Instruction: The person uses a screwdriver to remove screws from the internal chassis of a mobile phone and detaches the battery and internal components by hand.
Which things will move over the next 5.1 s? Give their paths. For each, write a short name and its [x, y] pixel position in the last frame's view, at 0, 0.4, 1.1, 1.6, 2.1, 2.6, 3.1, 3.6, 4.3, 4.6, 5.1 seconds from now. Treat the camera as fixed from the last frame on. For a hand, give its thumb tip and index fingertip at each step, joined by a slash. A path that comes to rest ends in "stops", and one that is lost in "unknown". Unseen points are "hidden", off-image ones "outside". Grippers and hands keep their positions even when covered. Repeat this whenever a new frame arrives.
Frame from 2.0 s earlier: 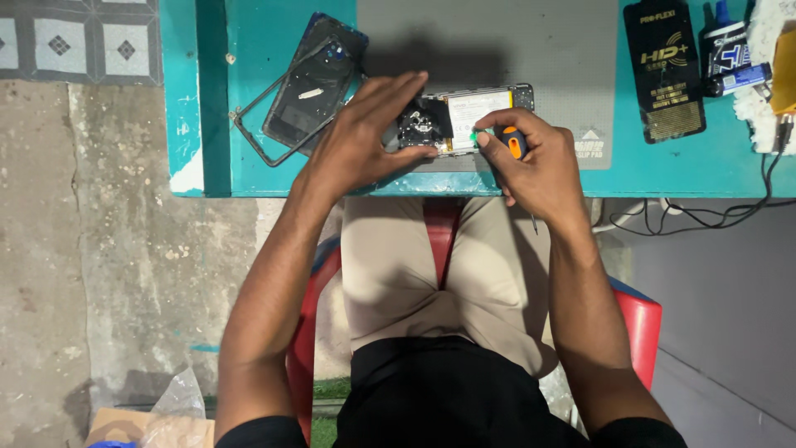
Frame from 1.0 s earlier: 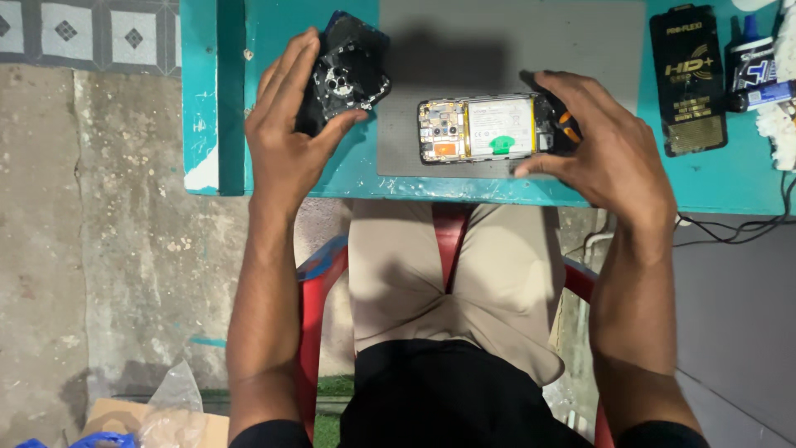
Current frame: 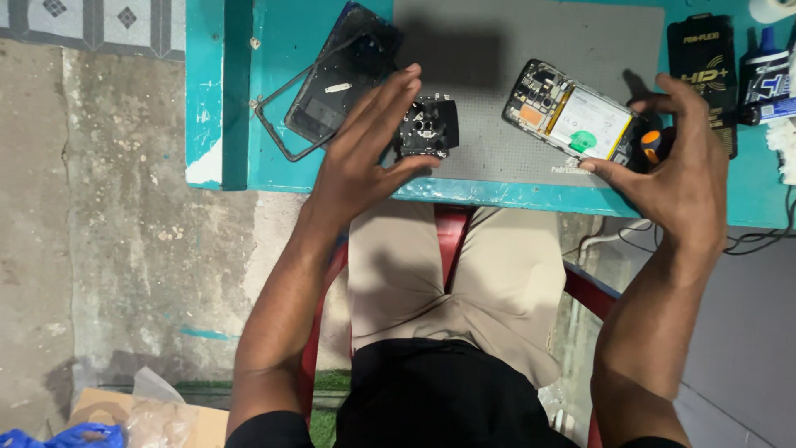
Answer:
black motherboard cover plate: [427, 127] [431, 134] [431, 139] stops
orange and dark blue screwdriver: [652, 147] [651, 144] [652, 144] [650, 143] [649, 144] [650, 144] [651, 144] [649, 144] [529, 200] [496, 215] [418, 255]
left hand: [437, 169]/[414, 82] [443, 182]/[414, 94] [445, 183]/[417, 99] [446, 182]/[418, 98] [445, 183]/[415, 97] [445, 181]/[409, 94] [444, 182]/[411, 98] [445, 181]/[409, 97] [442, 182]/[420, 111] [442, 184]/[422, 114] [444, 176]/[422, 111]
right hand: [584, 167]/[668, 85] [586, 169]/[665, 82] [586, 169]/[661, 86] [586, 170]/[657, 88] [583, 170]/[649, 89] [582, 171]/[648, 91] [584, 169]/[647, 88] [583, 170]/[646, 91] [482, 197]/[487, 147] [452, 207]/[459, 160] [386, 247]/[389, 188]

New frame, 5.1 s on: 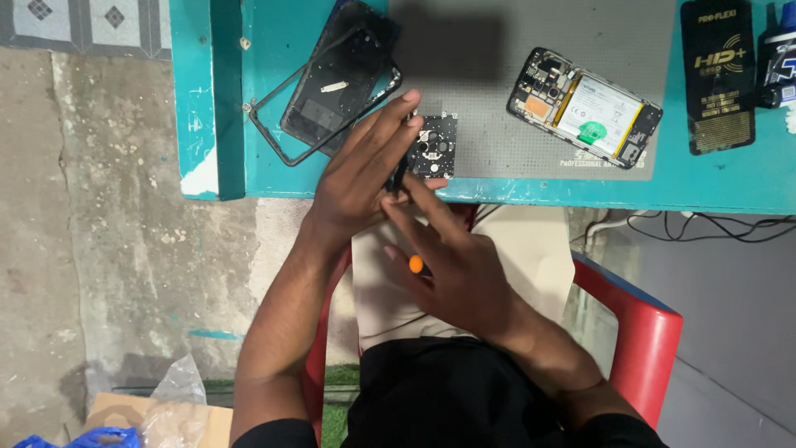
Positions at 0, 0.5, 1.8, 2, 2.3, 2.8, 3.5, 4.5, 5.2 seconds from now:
opened phone chassis: [585, 108] [585, 108] [585, 108] [585, 108] [585, 108] [580, 108] [526, 127] [511, 128] [514, 127]
black motherboard cover plate: [428, 148] [419, 140] outside outside outside stops
white phone battery with green tab: [598, 115] [598, 115] [598, 115] [598, 115] [598, 115] [592, 114] [535, 128] [520, 133] [520, 133]
orange and dark blue screwdriver: [418, 265] [457, 263] [527, 191] [528, 191] [534, 195] [675, 152] [603, 136] [603, 27] [605, 58]
left hand: [443, 181]/[418, 117] [437, 173]/[409, 114] [317, 5]/outside [314, 5]/outside [310, 12]/outside [315, 5]/outside [485, 194]/[471, 92] [471, 167]/[455, 89] [471, 163]/[462, 107]
right hand: [385, 256]/[387, 197] [429, 241]/[434, 192] [522, 160]/[514, 143] [521, 163]/[514, 143] [519, 158]/[514, 143] [594, 159]/[666, 86] [553, 169]/[597, 61] [572, 61]/[590, 2] [517, 99]/[486, 87]

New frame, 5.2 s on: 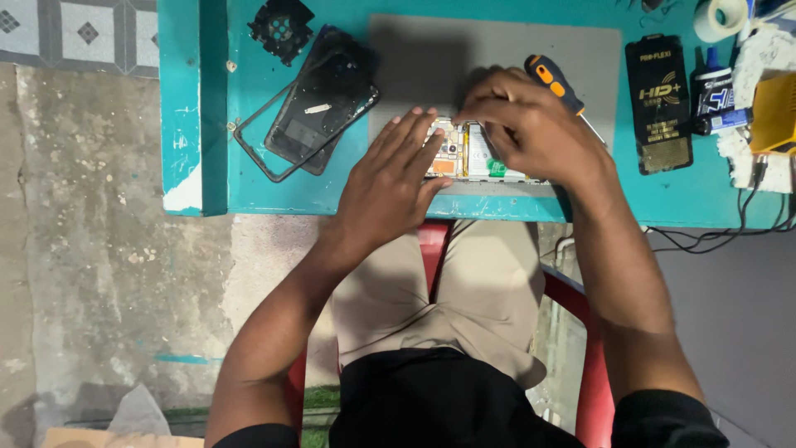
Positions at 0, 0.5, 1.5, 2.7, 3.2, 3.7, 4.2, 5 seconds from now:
opened phone chassis: [488, 149] [488, 148] [485, 148] [469, 153] [473, 154] [479, 151] stops
white phone battery with green tab: [490, 159] [489, 156] [499, 152] [386, 21] [370, 6] [381, 24] stops
orange and dark blue screwdriver: [562, 93] [562, 93] [562, 93] [562, 93] [562, 93] [562, 93] [601, 89] [630, 123]
left hand: [450, 182]/[440, 131] [450, 181]/[439, 131] [448, 181]/[436, 131] [443, 185]/[430, 136] [445, 186]/[433, 135] [446, 186]/[432, 130] [443, 187]/[428, 129] [432, 187]/[434, 119]
right hand: [489, 124]/[462, 114] [487, 129]/[473, 117] [486, 113]/[490, 109] [406, 37]/outside [403, 18]/outside [523, 137]/[540, 81] [609, 129]/[611, 118] [521, 203]/[581, 103]

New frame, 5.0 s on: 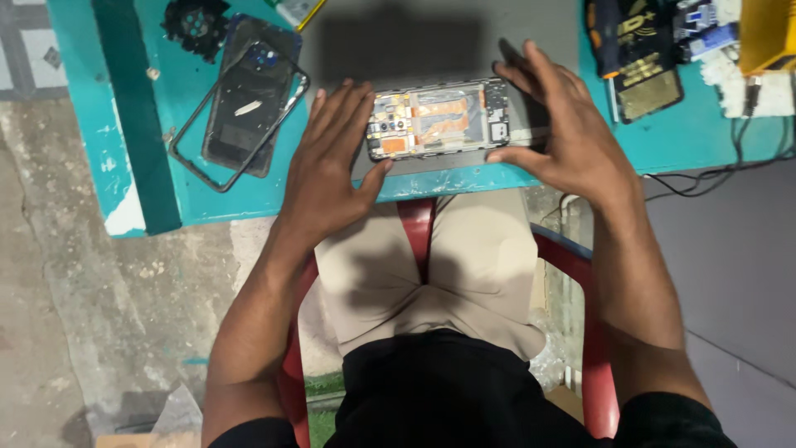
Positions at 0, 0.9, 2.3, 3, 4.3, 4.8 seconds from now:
left hand: [387, 164]/[370, 90] [391, 160]/[368, 87] [391, 159]/[376, 97] stops
right hand: [489, 165]/[534, 40] [493, 150]/[537, 61] [489, 149]/[523, 64] [507, 133]/[516, 62] [486, 152]/[505, 89] [487, 150]/[504, 87]

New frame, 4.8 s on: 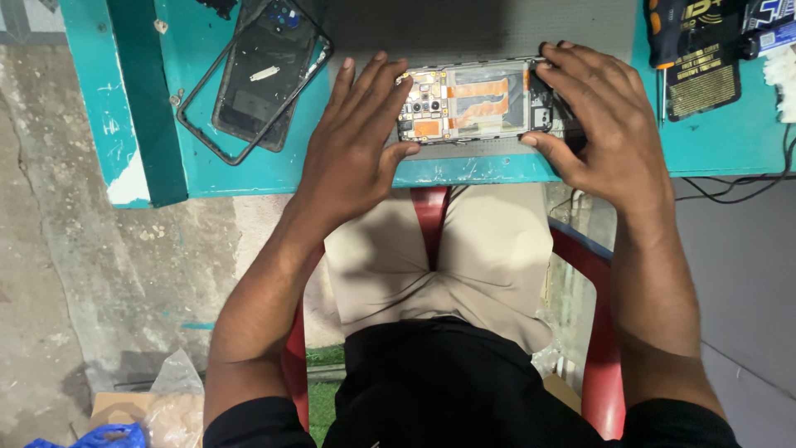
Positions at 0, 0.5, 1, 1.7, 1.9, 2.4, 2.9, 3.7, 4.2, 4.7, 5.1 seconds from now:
opened phone chassis: [475, 101] [476, 103] [468, 105] [454, 112] [449, 106] [451, 75] [442, 105] [438, 117] [434, 112] stops
left hand: [414, 148]/[408, 81] [408, 136]/[411, 82] [394, 119]/[414, 88] [388, 119]/[408, 89] [398, 127]/[404, 84] [408, 106]/[419, 73] [399, 128]/[421, 115] [405, 149]/[413, 131] [398, 141]/[409, 124] stops
right hand: [519, 144]/[549, 75] [512, 153]/[542, 86] [496, 97]/[490, 86] [446, 103]/[449, 57] [445, 157]/[458, 45] [433, 129]/[512, 27] [441, 123]/[469, 51] [436, 134]/[436, 90] [431, 124]/[431, 86] [429, 106]/[425, 73] [427, 111]/[424, 67]

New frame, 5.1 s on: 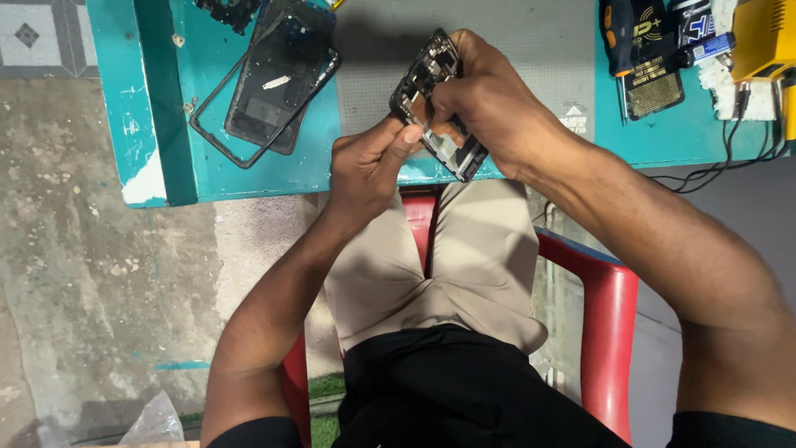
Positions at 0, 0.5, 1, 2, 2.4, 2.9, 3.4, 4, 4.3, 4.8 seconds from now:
left hand: [416, 131]/[424, 121] [415, 126]/[424, 108] [407, 119]/[418, 99] [399, 116]/[414, 97] [411, 122]/[421, 108] [414, 126]/[420, 126] [417, 131]/[415, 141] [411, 122]/[420, 104] [409, 119]/[419, 102] [395, 109]/[411, 98]
right hand: [437, 106]/[433, 72] [439, 107]/[428, 64] [426, 99]/[423, 62] [449, 92]/[433, 49] [454, 85]/[440, 59] [458, 84]/[437, 67] [453, 77]/[437, 76] [470, 79]/[430, 56] [451, 88]/[429, 52] [469, 105]/[453, 60]

